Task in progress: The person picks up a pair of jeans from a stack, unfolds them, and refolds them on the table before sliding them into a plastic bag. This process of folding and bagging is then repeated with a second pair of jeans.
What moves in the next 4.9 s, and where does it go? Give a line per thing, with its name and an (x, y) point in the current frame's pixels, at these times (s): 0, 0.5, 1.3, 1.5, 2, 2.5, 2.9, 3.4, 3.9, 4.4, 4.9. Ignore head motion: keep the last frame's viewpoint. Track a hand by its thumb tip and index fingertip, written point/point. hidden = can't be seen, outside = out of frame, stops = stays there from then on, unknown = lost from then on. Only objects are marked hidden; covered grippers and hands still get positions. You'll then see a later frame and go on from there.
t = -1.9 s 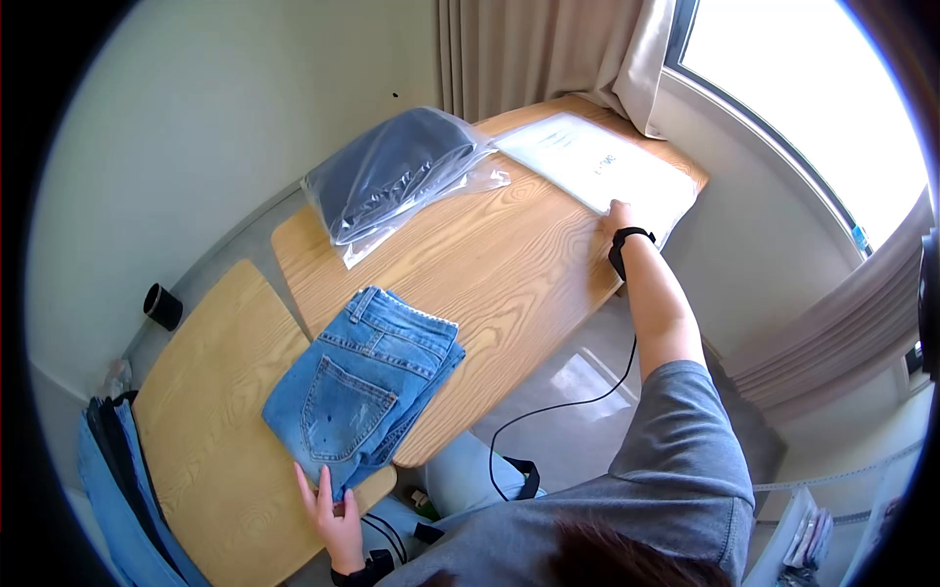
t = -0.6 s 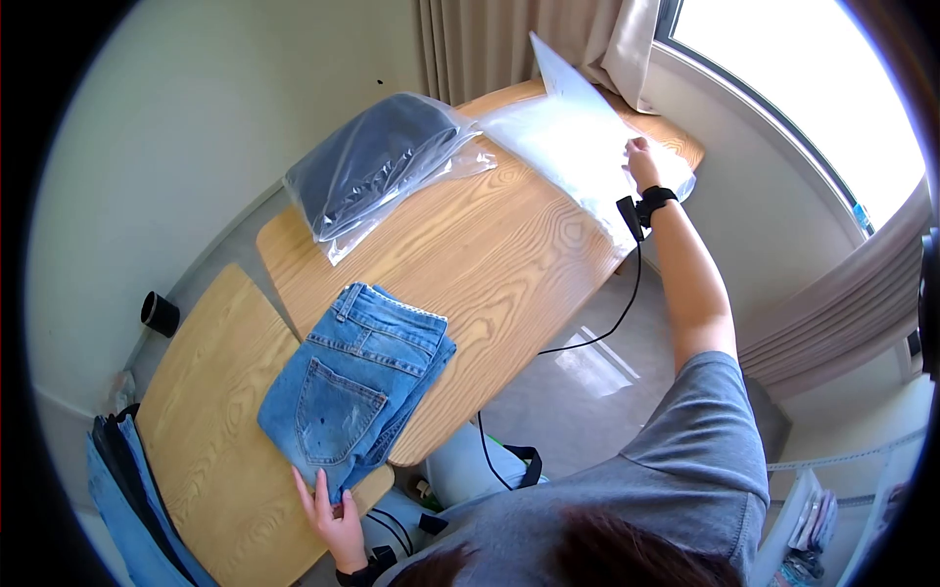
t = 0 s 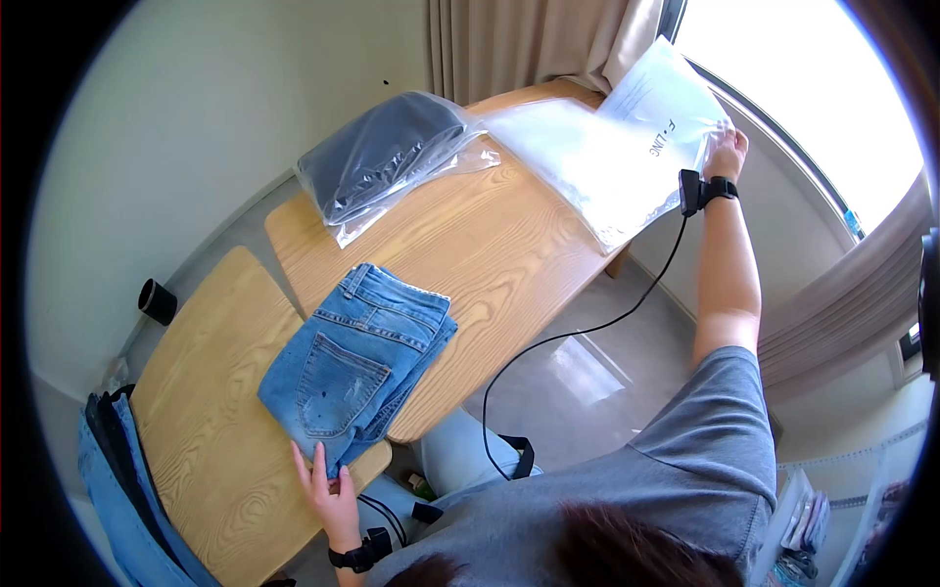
folded blue jeans with paint spots: (357, 364) (357, 364) (357, 364) (357, 364) (357, 364) (345, 359) (340, 355) (391, 312) (377, 393) (356, 474) (347, 476)
clear F·LING plastic bag: (658, 132) (484, 87) (218, 464) (238, 451) (254, 447) (247, 445) (238, 446) (233, 442) (233, 434) (221, 435) (218, 428)
left hand: (340, 469)/(318, 440) (334, 474)/(303, 447) (232, 518)/(229, 503) (240, 509)/(230, 496) (331, 506)/(298, 478) (354, 523)/(308, 485) (327, 518)/(294, 493) (296, 508)/(286, 493) (290, 492)/(274, 458) (281, 494)/(250, 460) (277, 499)/(248, 473)
right hand: (727, 123)/(725, 123) (538, 26)/(528, 7) (284, 553)/(269, 547) (322, 464)/(310, 455) (410, 355)/(402, 373) (366, 345)/(387, 366) (362, 333)/(367, 340) (419, 292)/(409, 279) (432, 367)/(408, 355) (365, 438)/(348, 421) (340, 438)/(321, 412)

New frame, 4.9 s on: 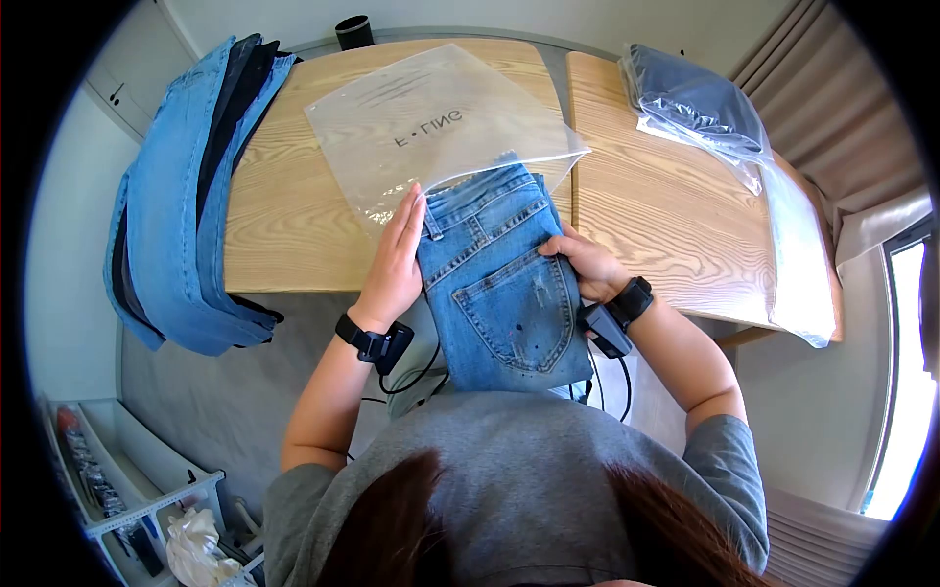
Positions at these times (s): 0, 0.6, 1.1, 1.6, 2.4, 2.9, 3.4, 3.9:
folded blue jeans with paint spots: (502, 279) (500, 253) (484, 207) (454, 213) (467, 169) (392, 139) (372, 126) (344, 139)
clear F·LING plastic bag: (441, 129) (437, 175) (427, 166) (439, 173) (444, 166) (399, 175) (372, 176) (376, 209)
left hand: (412, 237)/(431, 189) (425, 314)/(452, 288) (438, 309)/(466, 287) (377, 279)/(368, 277) (458, 304)/(447, 310) (417, 322)/(399, 329) (389, 328)/(370, 338) (319, 352)/(298, 356)
right hand: (541, 245)/(529, 212) (543, 196)/(532, 184) (532, 168)/(531, 157) (503, 208)/(496, 196) (504, 165)/(490, 165) (413, 149)/(398, 163) (383, 139)/(388, 150) (518, 312)/(491, 321)

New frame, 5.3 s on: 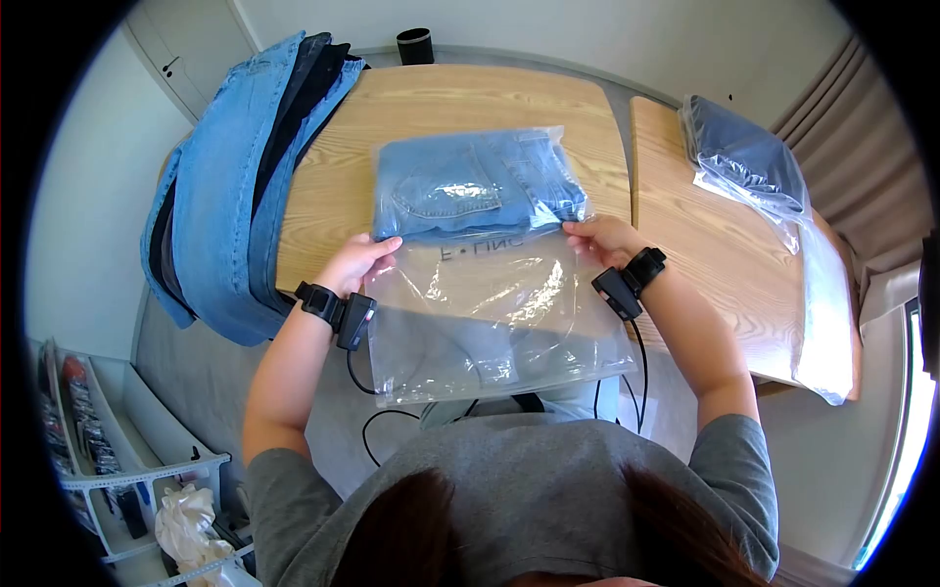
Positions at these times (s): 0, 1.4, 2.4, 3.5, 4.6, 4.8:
folded blue jeans with paint spots: (479, 185) (500, 199) (498, 237) (503, 254) (500, 239) (496, 244)
clear F·LING plastic bag: (491, 264) (510, 269) (502, 232) (508, 254) (504, 238) (501, 241)
left hand: (399, 234)/(394, 243) (410, 271)/(419, 258) (376, 225)/(402, 279) (386, 274)/(386, 290) (485, 299)/(494, 246) (479, 294)/(488, 242)
right hand: (566, 223)/(567, 229) (615, 265)/(599, 252) (624, 235)/(612, 279) (524, 291)/(525, 259) (526, 280)/(523, 246) (520, 279)/(526, 243)

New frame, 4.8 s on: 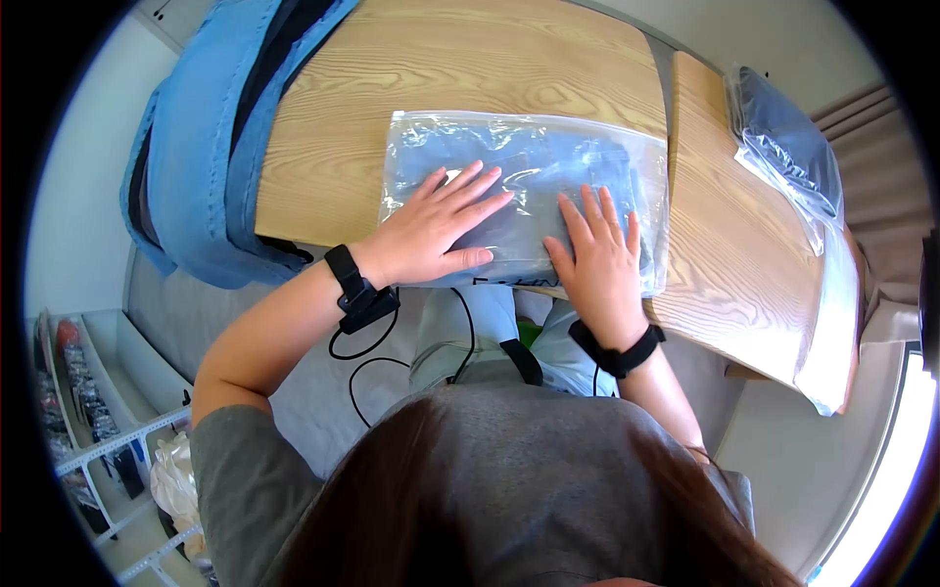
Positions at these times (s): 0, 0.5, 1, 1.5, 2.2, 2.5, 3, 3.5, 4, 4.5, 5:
folded blue jeans with paint spots: (517, 200) (518, 200) (525, 201) (526, 202) (525, 206) (525, 212) (504, 171) (521, 207) (515, 224) (516, 220) (517, 228)
clear F·LING plastic bag: (524, 197) (525, 197) (530, 199) (529, 197) (529, 203) (531, 212) (510, 170) (521, 210) (515, 226) (516, 220) (516, 231)
left hand: (490, 256)/(506, 193) (461, 260)/(478, 200) (464, 259)/(479, 197) unknown
right hand: (540, 242)/(552, 199) (494, 246)/(499, 203) (557, 245)/(569, 201) (575, 243)/(588, 197) (627, 295)/(643, 246) (663, 280)/(694, 225) (623, 209)/(636, 183) (652, 228)/(657, 243) (545, 261)/(543, 210) (538, 261)/(538, 211) (632, 292)/(660, 262)

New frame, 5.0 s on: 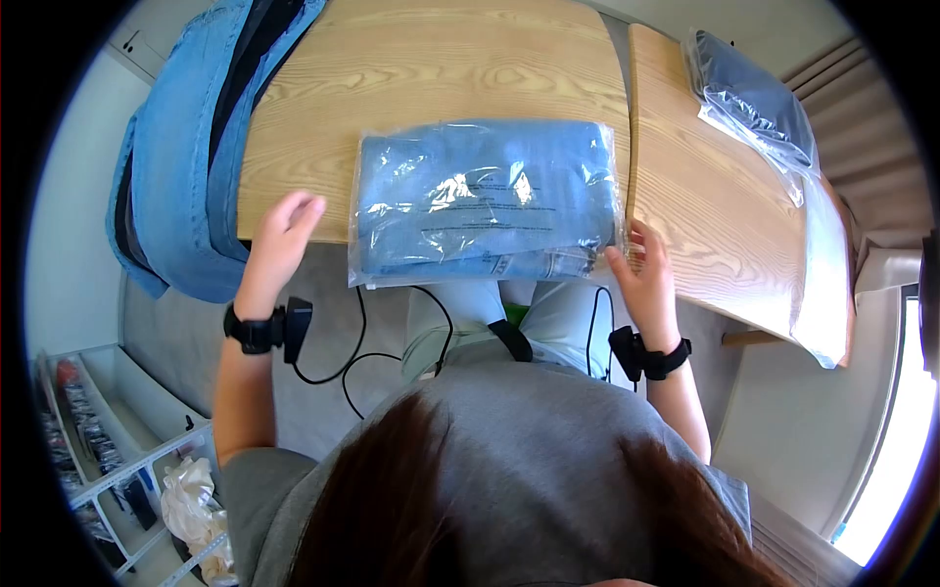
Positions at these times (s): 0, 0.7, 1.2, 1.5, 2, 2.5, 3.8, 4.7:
folded blue jeans with paint spots: (485, 200) (485, 210) (504, 220) (576, 157) (799, 61) (764, 90) stops
clear F·LING plastic bag: (485, 203) (488, 214) (507, 226) (582, 165) (801, 65) (767, 92) (758, 91) (758, 91)
light blue jeans with red label: (176, 144) (176, 144) (176, 144) (176, 144) (176, 144) (176, 144) (186, 140) (188, 126)
left hand: (327, 201)/(328, 206) (378, 275)/(380, 273) (405, 311)/(404, 293) (403, 251)/(430, 254) (434, 190)/(438, 206) (435, 196)/(437, 209) (213, 189)/(203, 191) (189, 149)/(188, 157)
right hand: (606, 248)/(630, 217) (548, 299)/(522, 280) (539, 221)/(526, 210) (654, 147)/(627, 134) (819, 79)/(812, 74) (785, 108)/(779, 107) (474, 116)/(466, 107) (460, 124)/(450, 121)

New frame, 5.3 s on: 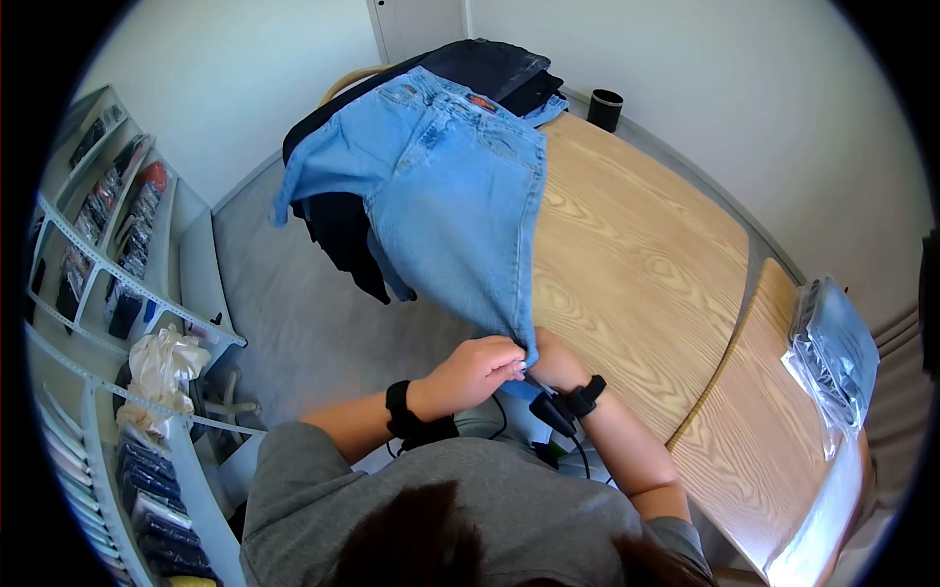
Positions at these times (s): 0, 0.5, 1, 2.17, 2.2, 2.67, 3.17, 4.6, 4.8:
light blue jeans with red label: (448, 198) (450, 207) (450, 199) (469, 250) (469, 248) (451, 246) (374, 250) (327, 238) hidden
left hand: (520, 357)/(521, 353) (335, 136)/(319, 124) (340, 159)/(340, 156) (525, 226)/(514, 194) (524, 219)/(515, 195) (381, 123)/(399, 111) (147, 188)/(151, 160) unknown
right hand: (502, 354)/(501, 347) (489, 332)/(491, 318) (452, 334)/(444, 311) (487, 290)/(492, 279) (488, 291)/(493, 281) (491, 284)/(489, 281) (429, 105)/(417, 97) unknown

